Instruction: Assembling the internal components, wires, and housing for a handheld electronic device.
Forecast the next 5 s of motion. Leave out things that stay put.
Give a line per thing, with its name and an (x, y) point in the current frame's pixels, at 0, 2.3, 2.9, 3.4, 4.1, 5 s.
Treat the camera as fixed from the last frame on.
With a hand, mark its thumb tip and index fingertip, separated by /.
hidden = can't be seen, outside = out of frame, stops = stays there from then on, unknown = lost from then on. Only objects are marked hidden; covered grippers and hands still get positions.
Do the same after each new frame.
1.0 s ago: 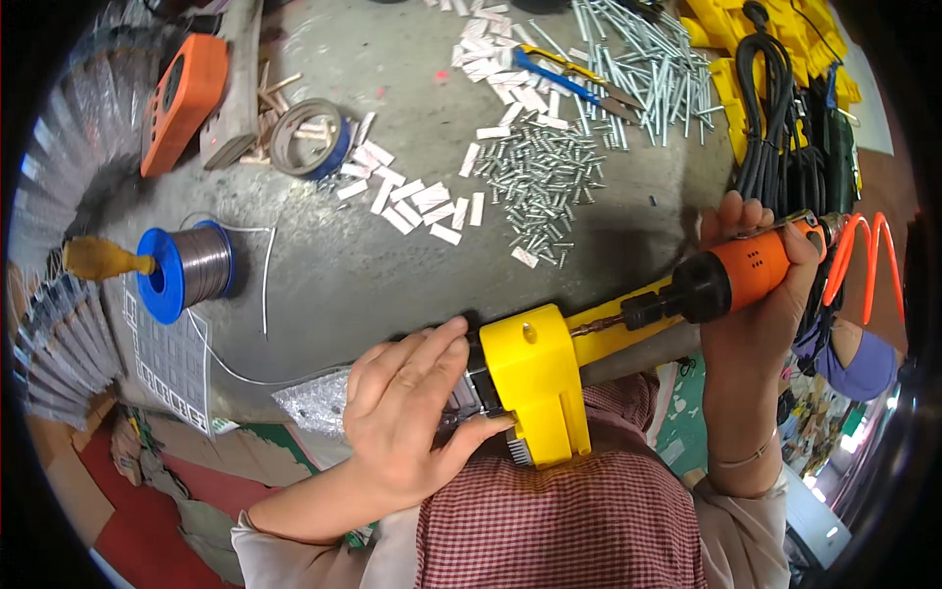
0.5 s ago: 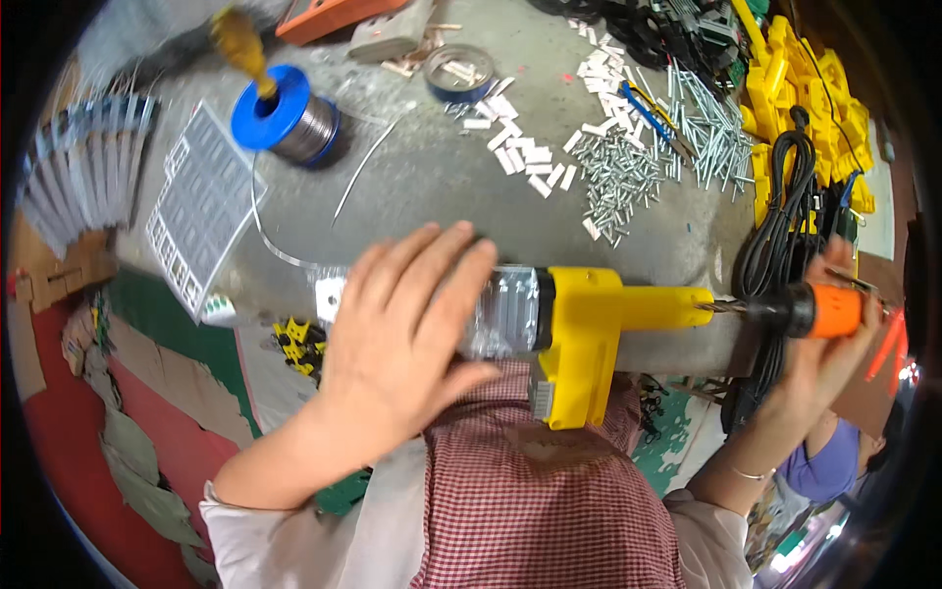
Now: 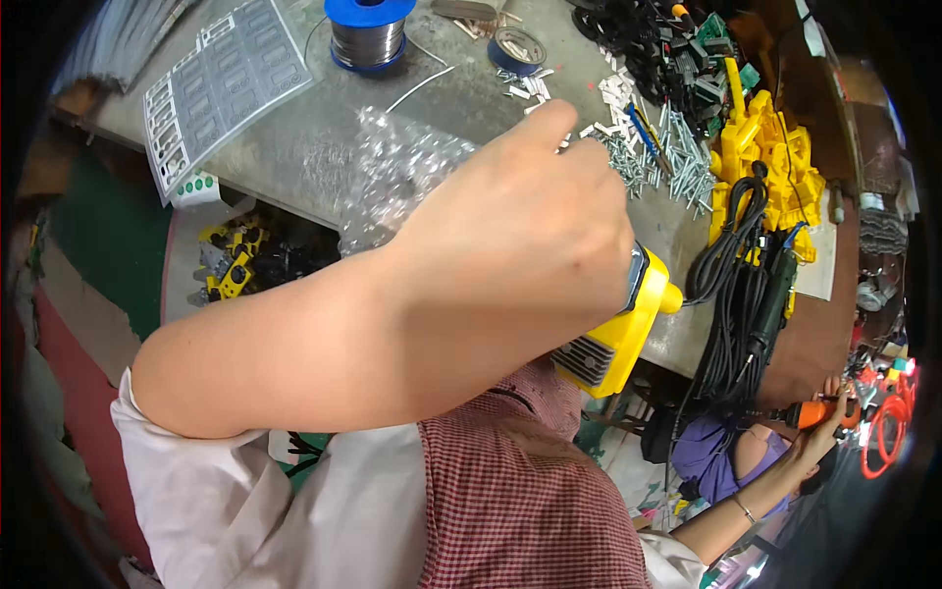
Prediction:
assembled yellow tool with black cord: (621, 317) (265, 329) (236, 413) (260, 399) hidden hidden
left hand: (542, 259)/(581, 219) (522, 336)/(529, 185) (213, 407)/(211, 402) (259, 379)/(252, 379) unknown
right hand: (844, 394)/(840, 379) (792, 95)/(733, 17) (363, 287)/(348, 247) (466, 307)/(460, 265) (634, 294)/(636, 271) (669, 175)/(666, 165)

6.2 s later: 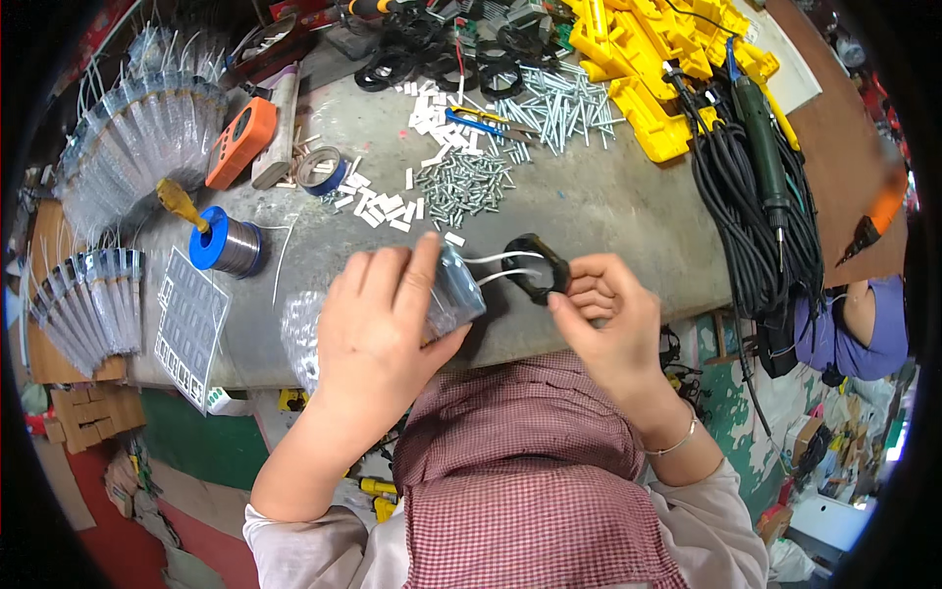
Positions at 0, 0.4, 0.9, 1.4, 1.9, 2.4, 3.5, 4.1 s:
bubble-wrapped metal heating plate: (395, 312) (414, 312) (385, 328) (383, 318) (391, 317) (402, 315) stops
black plastic ring: (536, 268) (494, 305) (473, 332) (469, 332) (447, 311) (496, 301) stops
yellow plastic housing half: hidden hidden (768, 95) (768, 95) (761, 93) (647, 141) (304, 296) (348, 299)
left hand: (437, 329)/(435, 238) (488, 365)/(482, 235) (506, 359)/(482, 267) (495, 360)/(480, 269) (468, 364)/(439, 267) (546, 357)/(490, 181) (302, 327)/(317, 269) (364, 341)/(347, 295)
right hand: (551, 298)/(566, 275) (515, 325)/(514, 300) (641, 163)/(644, 161) (691, 57)/(694, 58) (767, 126)/(776, 122) (737, 192)/(706, 179) (592, 122)/(591, 119) (578, 143)/(566, 134)

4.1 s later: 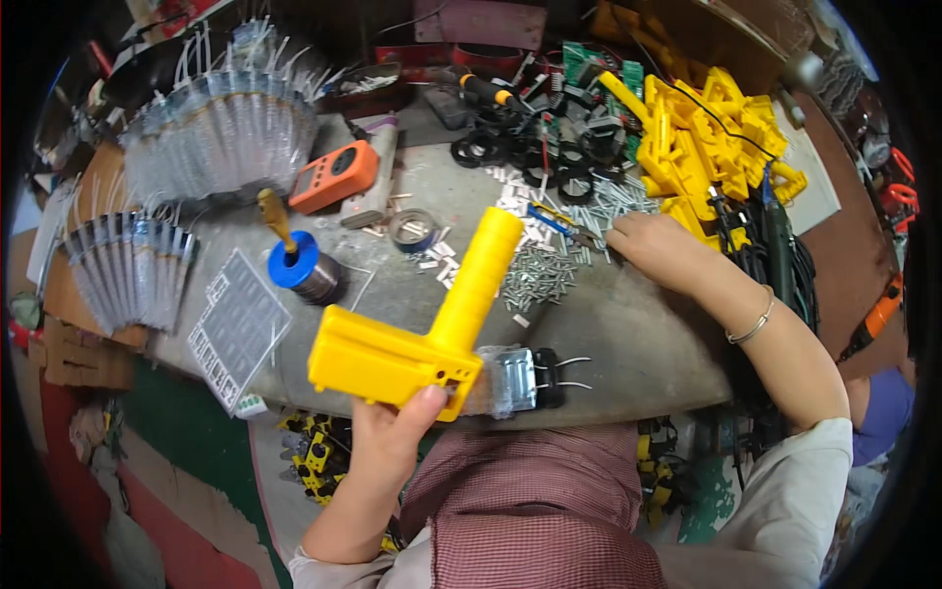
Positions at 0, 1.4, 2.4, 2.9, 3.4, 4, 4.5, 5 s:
bubble-wrapped metal heating plate: (478, 383) (478, 383) (454, 377) (442, 377) (435, 379) (444, 370) (446, 370) (444, 383)
black plastic ring: (548, 378) (548, 378) (532, 375) hidden hidden hidden hidden (524, 382)
yellow plastic housing half: (419, 350) (496, 349) (565, 345) (545, 353) (547, 352) (541, 357) (541, 358) (552, 361)
dark green electric screwdriver: (777, 250) (777, 250) (777, 250) (788, 263) (802, 263) (707, 329) (703, 327) (696, 336)
left hand: (437, 390)/(421, 347) (530, 382)/(511, 324) (541, 421)/(539, 337) (531, 421)/(583, 351) (532, 421)/(578, 343) (535, 412)/(589, 334) (542, 413)/(589, 334) (523, 431)/(512, 345)
right hand: (625, 248)/(616, 239) (606, 340)/(632, 308) (606, 385)/(606, 360) (743, 279)/(772, 236) (817, 265)/(793, 242) (766, 298)/(734, 285) (765, 302)/(732, 289) (759, 300)/(725, 287)

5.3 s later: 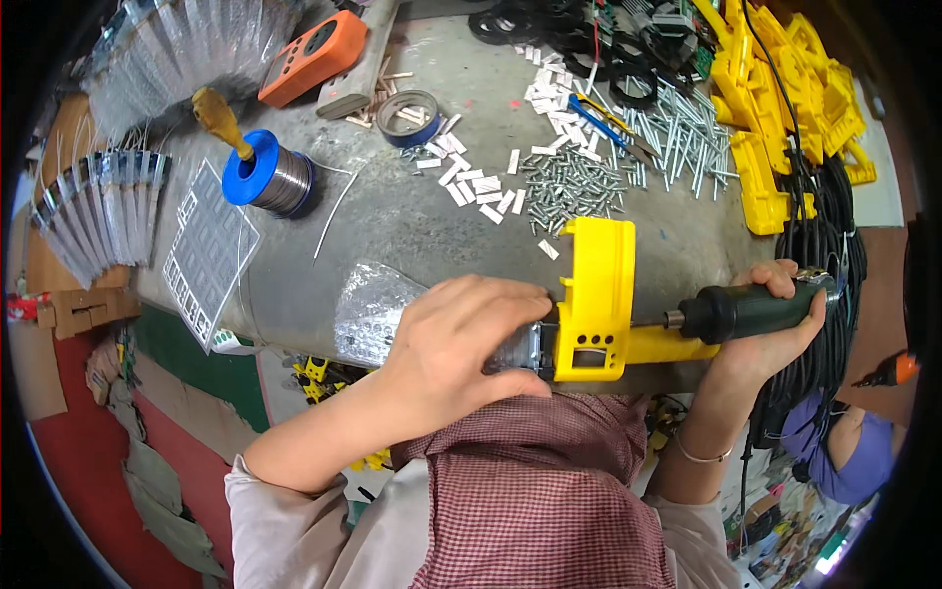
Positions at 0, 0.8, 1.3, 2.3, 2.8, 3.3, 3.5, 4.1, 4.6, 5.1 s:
bubble-wrapped metal heating plate: (439, 331) (448, 329) (451, 331) (442, 329) (397, 371) (417, 309) (409, 310) (400, 310) (413, 318) (413, 318)
black plastic ring: (548, 350) (551, 344) (536, 338) (553, 336) (526, 360) hidden hidden hidden hidden hidden
yellow plastic housing half: (601, 309) (601, 304) (593, 302) (601, 303) (589, 366) (576, 330) (568, 333) (565, 339) (584, 329) (584, 329)
dark green electric screwdriver: (755, 308) (783, 330) (765, 358) (781, 356) (851, 269) (853, 293) stops
green circuit board with heat sink: hidden hidden hidden hidden hidden hidden hidden (614, 7) (651, 286) (614, 351)
left hand: (542, 394)/(536, 306) (544, 392)/(534, 304) (531, 374)/(533, 299) (535, 379)/(547, 284) (480, 362)/(471, 344) (534, 365)/(535, 328) (542, 361)/(519, 343) (536, 358)/(539, 281) (581, 350)/(571, 178) outside/(707, 535)
right hand: (819, 294)/(793, 267) (851, 317)/(827, 283) (840, 354)/(814, 319) (856, 345)/(833, 308) (848, 300)/(864, 270) (657, 327)/(652, 280) (690, 191)/(686, 156) (613, 31)/(599, 13) (727, 253)/(714, 135) (610, 339)/(636, 319)

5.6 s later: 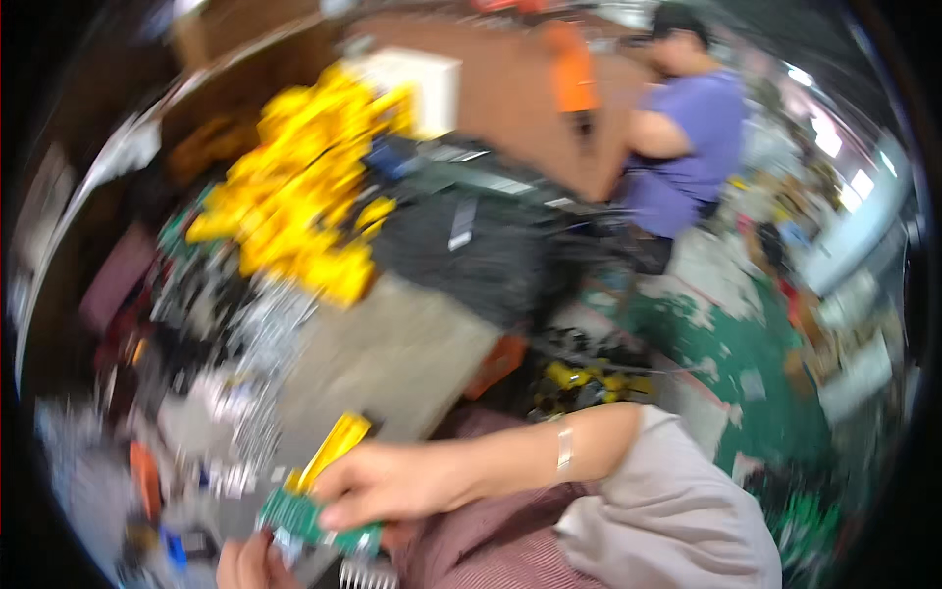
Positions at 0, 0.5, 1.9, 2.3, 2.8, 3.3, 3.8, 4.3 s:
green circuit board with heat sink: (316, 523) (348, 461) (342, 483) (328, 500) (310, 508) stops
left hand: (266, 539)/(258, 529) (307, 500)/(311, 495) (295, 503)/(290, 487) (281, 516)/(284, 499) (275, 536)/(287, 509) (276, 524)/(282, 508) (287, 533)/(285, 523) (278, 530)/(278, 516)
right hand: (319, 519)/(334, 529) (352, 460)/(361, 465) (368, 488)/(356, 458) (375, 499)/(337, 441) (375, 502)/(349, 478) stops

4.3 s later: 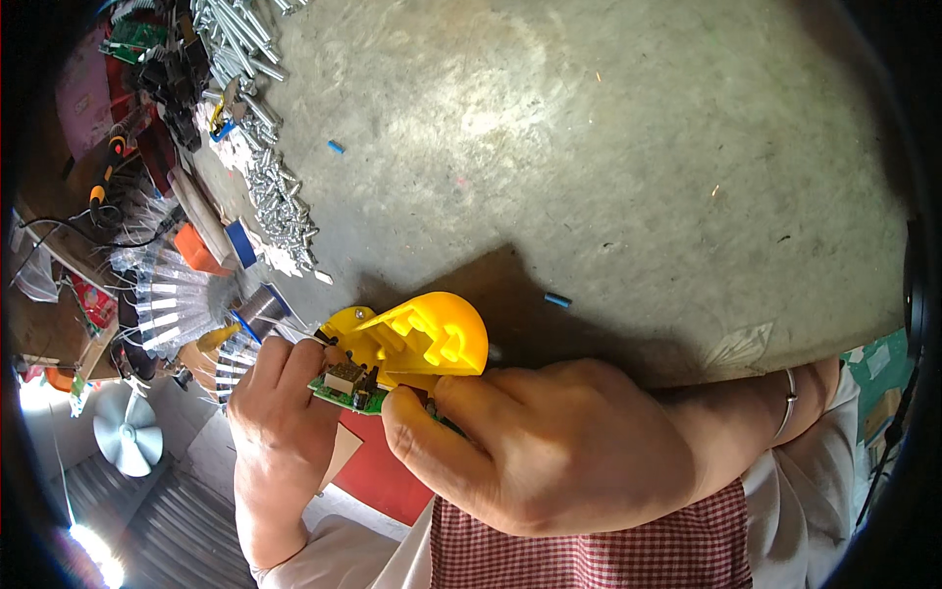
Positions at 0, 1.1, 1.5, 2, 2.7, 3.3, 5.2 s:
green circuit board with heat sink: (358, 393) (417, 367) (422, 369) (412, 365) (412, 356) (382, 339) (377, 351)
black and orange soldering iron: (106, 169) hidden hidden hidden hidden hidden (55, 389)
left hand: (325, 391)/(322, 374) (412, 400)/(375, 391) (414, 377)/(377, 375) (367, 337)/(344, 328) (452, 414)/(386, 394) (437, 398)/(373, 385) (377, 358)/(377, 351)
right hand: (449, 448)/(412, 402) (457, 403)/(425, 344) (464, 403)/(439, 350) (464, 397)/(430, 349) (489, 395)/(416, 377) (453, 390)/(396, 379) unknown

